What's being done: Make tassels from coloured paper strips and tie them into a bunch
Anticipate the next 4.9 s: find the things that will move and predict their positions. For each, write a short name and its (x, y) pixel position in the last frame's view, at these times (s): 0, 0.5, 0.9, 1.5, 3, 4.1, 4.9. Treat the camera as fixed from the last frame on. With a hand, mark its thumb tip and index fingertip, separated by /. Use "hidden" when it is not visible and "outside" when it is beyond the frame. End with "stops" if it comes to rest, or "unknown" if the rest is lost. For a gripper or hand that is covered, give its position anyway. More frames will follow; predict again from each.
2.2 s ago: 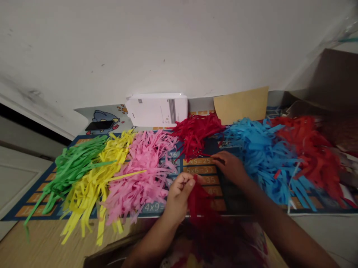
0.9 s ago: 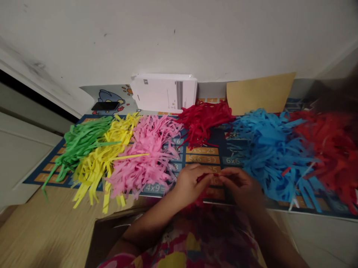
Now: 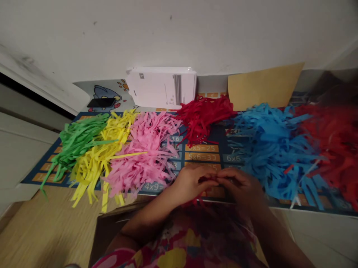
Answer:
red paper tassel: (199, 197) (201, 197) (208, 184) (196, 194) (193, 194) (199, 200) hidden
thin white string: (301, 180) (301, 180) (301, 180) (315, 169) (207, 177) (213, 174) hidden
left hand: (219, 183)/(218, 177) (213, 175)/(218, 177) (217, 176)/(214, 177) (216, 171)/(206, 170) (203, 168)/(198, 168) (210, 180)/(208, 175) (162, 166)/(164, 159)
right hand: (219, 178)/(217, 178) (222, 175)/(217, 175) (232, 170)/(228, 169) (343, 132)/(321, 140) (212, 171)/(211, 152) (218, 168)/(216, 172) unknown

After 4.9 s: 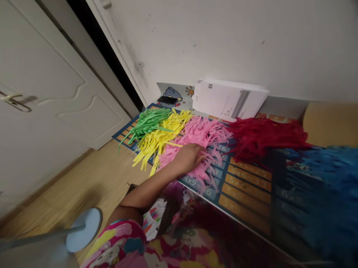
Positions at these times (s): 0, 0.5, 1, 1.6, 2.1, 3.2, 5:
pink fringed paper tassel: (199, 149) (193, 144) (199, 147) (198, 149) (198, 148) (196, 146) (267, 142)
left hand: (209, 164)/(211, 159) (193, 167)/(196, 164) (198, 148)/(199, 152) (193, 146)/(196, 149) (194, 146)/(196, 148) (192, 143)/(193, 144) (245, 144)/(244, 146)

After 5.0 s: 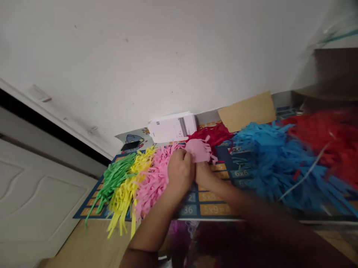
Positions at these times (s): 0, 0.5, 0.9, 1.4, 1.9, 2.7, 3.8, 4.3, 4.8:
pink fringed paper tassel: (197, 151) (222, 184) (216, 184) (215, 179) (215, 179) (213, 176) stops
left hand: (188, 158)/(190, 160) (220, 193)/(222, 192) (203, 194)/(208, 188) (202, 177)/(201, 179) (202, 175)/(200, 180) (208, 185)/(206, 182) (208, 183)/(209, 183) (201, 182)/(200, 183) (201, 177)/(197, 182)

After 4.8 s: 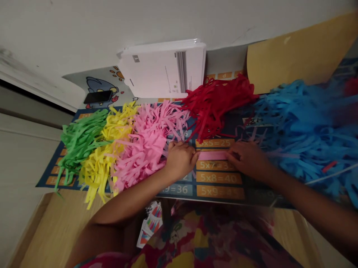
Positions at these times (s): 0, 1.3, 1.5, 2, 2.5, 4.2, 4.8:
pink fringed paper tassel: (213, 155) (210, 152) (210, 153) (210, 153) (209, 152) (250, 224) (222, 200)
left hand: (199, 153)/(193, 157) (196, 154)/(194, 155) (195, 152)/(193, 153) (203, 157)/(206, 157) (204, 155)/(203, 156) (231, 191)/(240, 193) (226, 181)/(228, 183)
right hand: (226, 153)/(230, 158) (225, 151)/(226, 151) (224, 150)/(226, 152) (220, 153)/(219, 156) (215, 152)/(214, 155) (237, 199)/(237, 196) (237, 173)/(235, 174)

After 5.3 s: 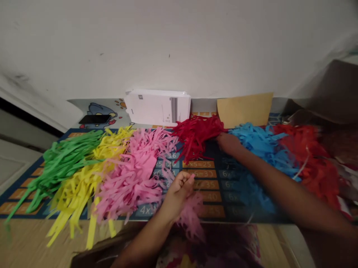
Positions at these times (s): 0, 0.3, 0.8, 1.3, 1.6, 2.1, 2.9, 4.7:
pink fringed paper tassel: (190, 208) (190, 207) (198, 219) (197, 220) (195, 220) (194, 221) (203, 210) (201, 204)
left hand: (196, 176)/(192, 182) (197, 180)/(198, 183) (210, 190)/(212, 190) (213, 193)/(213, 191) (214, 194)/(210, 194) (215, 197)/(213, 192) (213, 192)/(219, 190) (209, 181)/(209, 179)
right hand: (220, 141)/(218, 142) (217, 153)/(216, 154) (214, 191)/(212, 190) (215, 193)/(215, 188) (217, 193)/(215, 191) (218, 194)/(218, 189) (221, 190)/(220, 189) unknown

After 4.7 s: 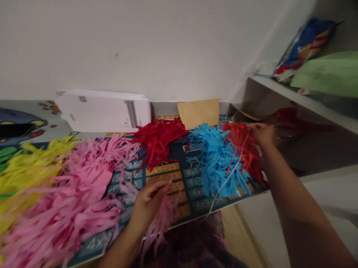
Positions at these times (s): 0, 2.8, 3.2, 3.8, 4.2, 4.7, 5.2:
left hand: (171, 185)/(172, 183) outside/(4, 223) (2, 217)/(9, 221) (29, 207)/(36, 206) (34, 206)/(40, 206) (23, 206)/(29, 208) (18, 209)/(23, 208)

